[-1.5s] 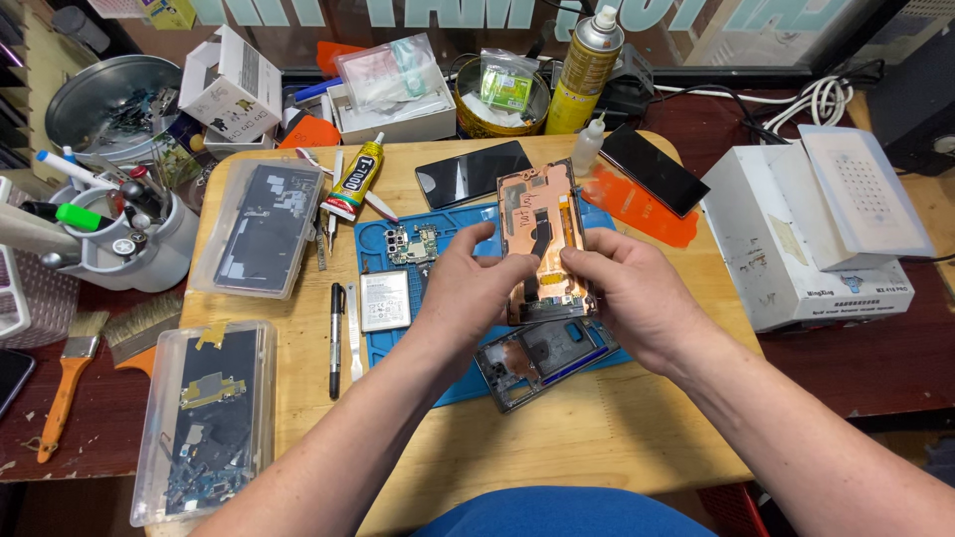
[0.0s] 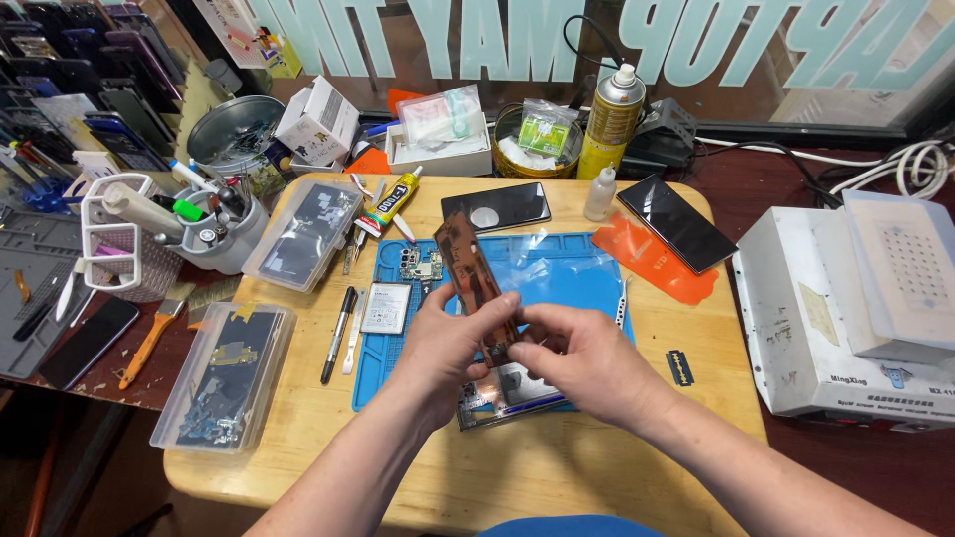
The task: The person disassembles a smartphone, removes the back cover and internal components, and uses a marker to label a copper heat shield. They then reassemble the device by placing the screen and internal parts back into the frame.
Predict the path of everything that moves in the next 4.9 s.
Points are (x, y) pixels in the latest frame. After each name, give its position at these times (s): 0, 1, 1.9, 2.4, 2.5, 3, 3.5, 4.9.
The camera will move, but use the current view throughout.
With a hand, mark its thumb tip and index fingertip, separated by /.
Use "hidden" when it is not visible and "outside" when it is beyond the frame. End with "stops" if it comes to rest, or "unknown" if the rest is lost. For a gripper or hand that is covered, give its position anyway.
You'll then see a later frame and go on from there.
copper-backed phone display panel: (477, 286) (306, 206) (298, 225) stops
empty phone mid-frame: (510, 397) (503, 381) (517, 395) (538, 384) (529, 378) (545, 355) (603, 274) (628, 244)
black smartphone with pink edges: (676, 224) (676, 224) (667, 228) (668, 225) (671, 215) (716, 209) (776, 252) (603, 331)
left hand: (512, 301)/(485, 289) (298, 243)/(271, 186) (512, 361)/(515, 357) (568, 378)/(546, 318) (567, 417)/(562, 335) (546, 389)/(531, 309) (627, 270)/(592, 230) (495, 287)/(484, 244)
right hand: (514, 351)/(501, 328) (551, 341)/(553, 337) (664, 269)/(681, 250) (673, 262)/(696, 205) (677, 256)/(699, 201) (712, 229)/(745, 203) (767, 267)/(779, 251) (597, 347)/(606, 320)

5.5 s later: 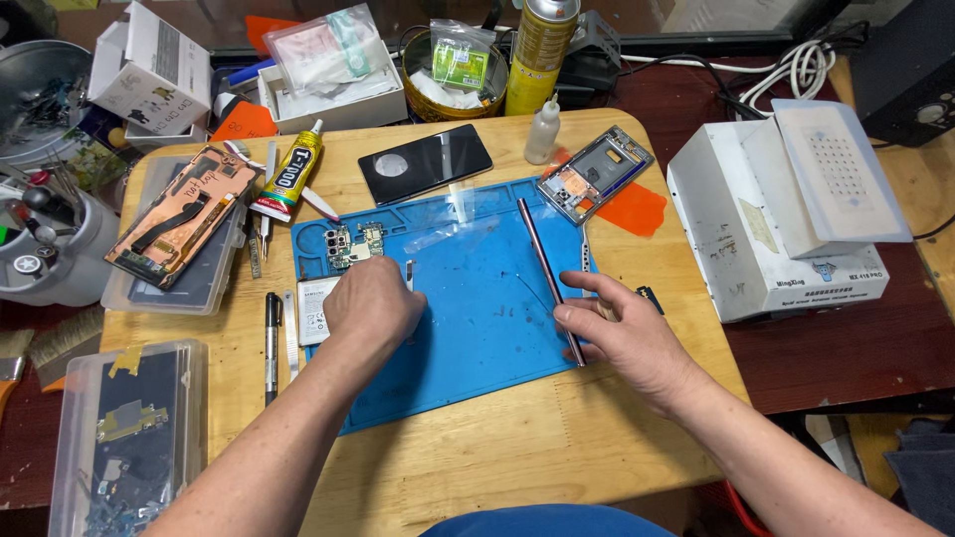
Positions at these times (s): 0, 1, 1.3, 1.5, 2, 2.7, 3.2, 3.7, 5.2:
black smartphone with pink edges: (551, 282) (511, 292) (504, 293) (497, 281) (515, 321) (526, 319) (532, 309) stops
thin white flat strip: (410, 283) (387, 330) (164, 428) (163, 429) stops
black razor blade: (649, 298) (649, 298) (649, 298) (649, 298) (649, 298) (645, 301) (643, 303) (665, 305) (552, 277)
perforated metal tweezers: (585, 251) (585, 251) (585, 251) (585, 251) (585, 251) (610, 266) (659, 279) stops
left hand: (409, 302)/(397, 302) (383, 320)/(388, 320) (170, 422)/(163, 412) (140, 416)/(120, 410) (494, 305)/(479, 274) (501, 309)/(487, 299) (512, 300)/(497, 282) (518, 310)/(500, 289) (521, 307)/(506, 276)
right hand: (563, 311)/(563, 279) (526, 348)/(545, 278) (520, 345)/(533, 274) (516, 337)/(526, 263) (545, 359)/(515, 302) (609, 275)/(615, 277) (655, 311)/(676, 292) (679, 327)/(708, 299) (572, 290)/(575, 287)

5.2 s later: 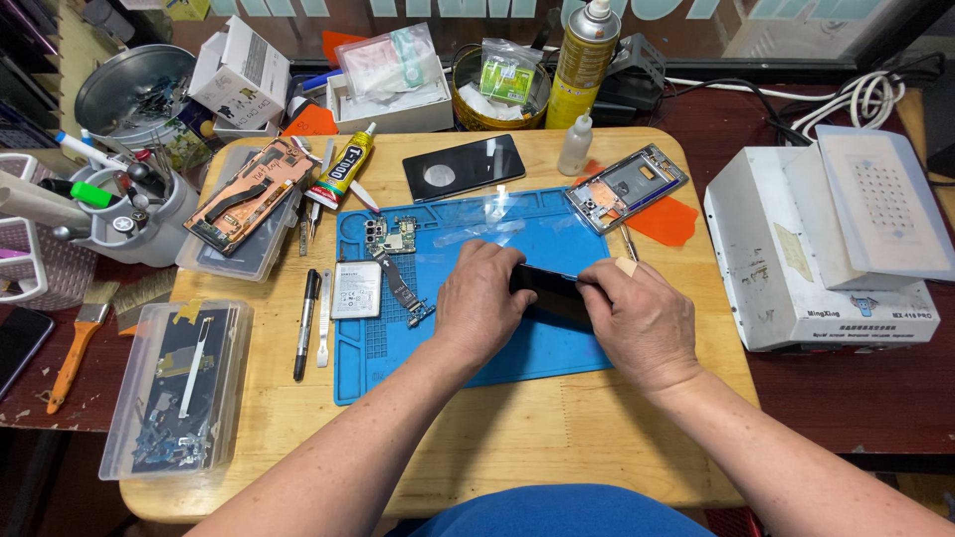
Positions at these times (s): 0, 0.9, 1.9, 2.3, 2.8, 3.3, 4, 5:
left hand: (532, 299)/(520, 268) (531, 300)/(517, 278) (492, 245)/(478, 249) (491, 249)/(492, 257) (490, 254)/(491, 259) (491, 253)/(493, 259) (490, 259)/(493, 266) (481, 266)/(483, 282)
right hand: (582, 286)/(586, 284) (577, 281)/(582, 276) (579, 294)/(588, 289) (579, 290)/(588, 285) (569, 289)/(579, 287) (576, 296)/(588, 296) (562, 288)/(574, 290) (549, 218)/(547, 200)

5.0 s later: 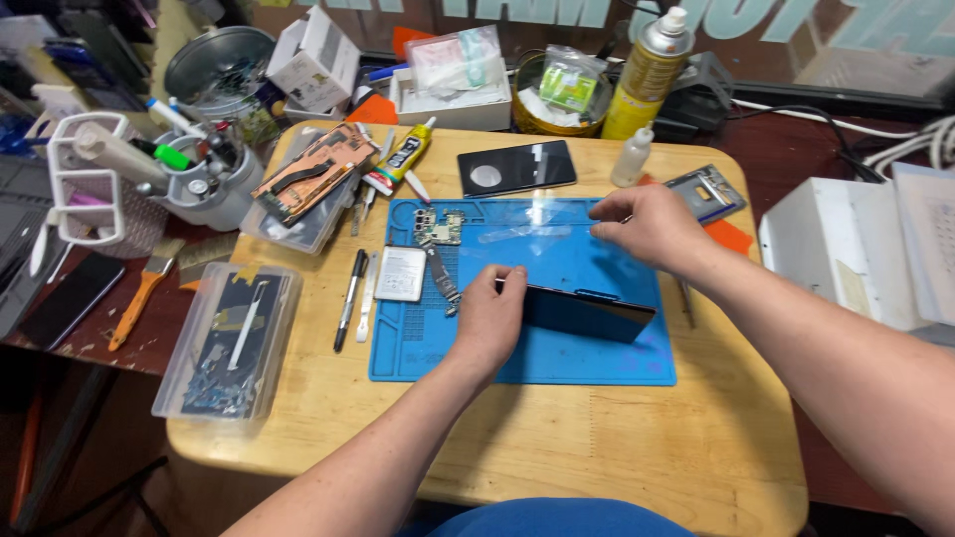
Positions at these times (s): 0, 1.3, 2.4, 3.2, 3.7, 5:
black smartphone with pink edges: (576, 312) (586, 302) (584, 301) (598, 309) (596, 300) (587, 269)
black razor blade: (595, 295) (604, 284) (603, 278) (616, 288) (608, 277) (603, 233)
small translucent squeeze bottle: (633, 158) (633, 158) (633, 158) (633, 158) (633, 158) (669, 260)
small clear plastic film piece: hidden (566, 205) (636, 279) (628, 286) hidden hidden
left hand: (524, 268)/(523, 285) (529, 259)/(531, 278) (547, 239)/(550, 255) (604, 288)/(607, 276) (567, 300)/(566, 274) (567, 286)/(561, 246)
right hand: (597, 230)/(597, 212) (578, 199)/(587, 206) (646, 284)/(647, 279) (644, 297)/(651, 293) (663, 242)/(680, 230) (649, 278)/(668, 252)

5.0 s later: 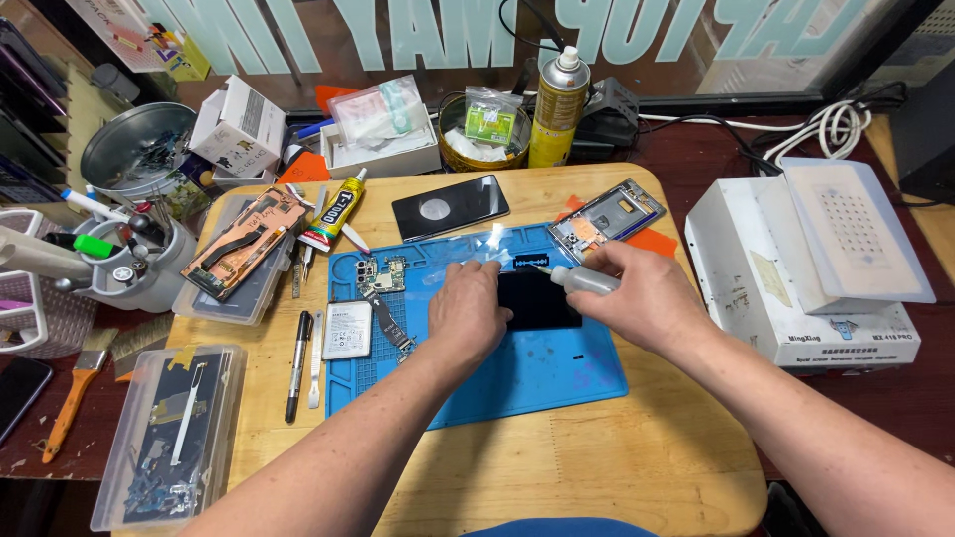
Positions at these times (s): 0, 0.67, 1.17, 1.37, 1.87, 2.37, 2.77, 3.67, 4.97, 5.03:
black smartphone with pink edges: (522, 298) (522, 300) (528, 301) (534, 312) (536, 331) (525, 349) (516, 345) (512, 342) (533, 321) (527, 318)
black razor blade: (531, 261) (528, 262) (535, 269) (542, 280) (540, 314) (536, 345) hidden hidden (538, 301) (534, 298)
small translucent squeeze bottle: (588, 280) (582, 276) (606, 206) (550, 182) (541, 184) stops
small clear plastic film piece: hidden hidden hidden hidden hidden hidden (582, 334) hidden (580, 236) (599, 237)
left hand: (506, 318)/(495, 280) (503, 318)/(492, 283) (502, 319)/(495, 289) (506, 320)/(499, 298) (510, 331)/(498, 322) (505, 350)/(498, 334) (499, 348)/(490, 337) (492, 346)/(484, 335) (519, 319)/(510, 292) (522, 316)/(514, 280)
right hand: (575, 300)/(590, 272) (573, 289)/(585, 270) (604, 202)/(602, 190) (546, 187)/(564, 160) (621, 262)/(620, 255) (594, 337)/(595, 314) (582, 345)/(587, 328) (560, 338)/(562, 333) (576, 244)/(579, 224) (591, 250)/(592, 227)

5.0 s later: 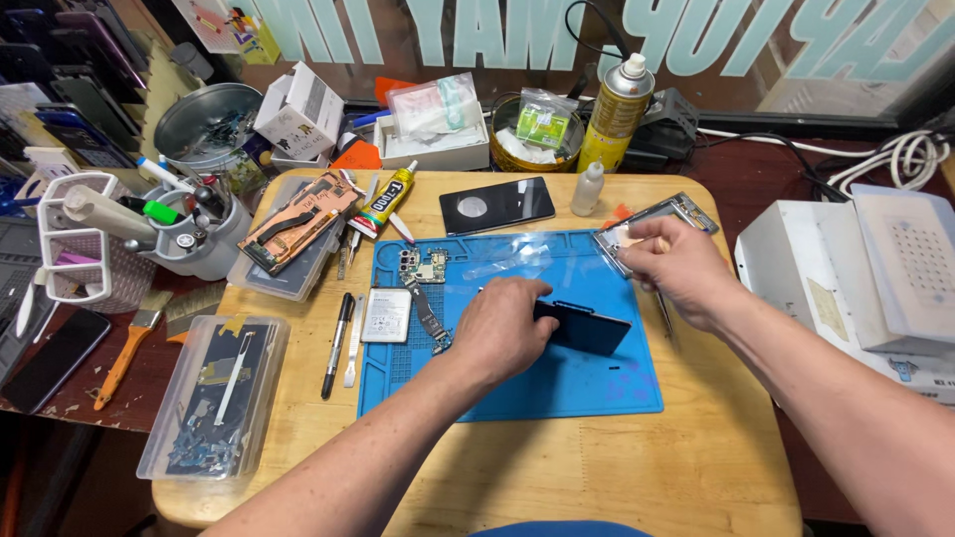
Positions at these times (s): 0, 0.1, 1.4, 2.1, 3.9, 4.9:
small clear plastic film piece: (621, 246) (640, 249) (589, 304) (633, 292) (575, 305) (576, 302)
left hand: (552, 324)/(545, 295) (556, 321)/(551, 285) (564, 296)/(560, 296) (561, 299)/(557, 301) unknown
right hand: (616, 254)/(621, 235) (632, 261)/(633, 239) (589, 313)/(586, 304) (634, 298)/(639, 295) (580, 310)/(579, 301) (580, 313)/(581, 305)

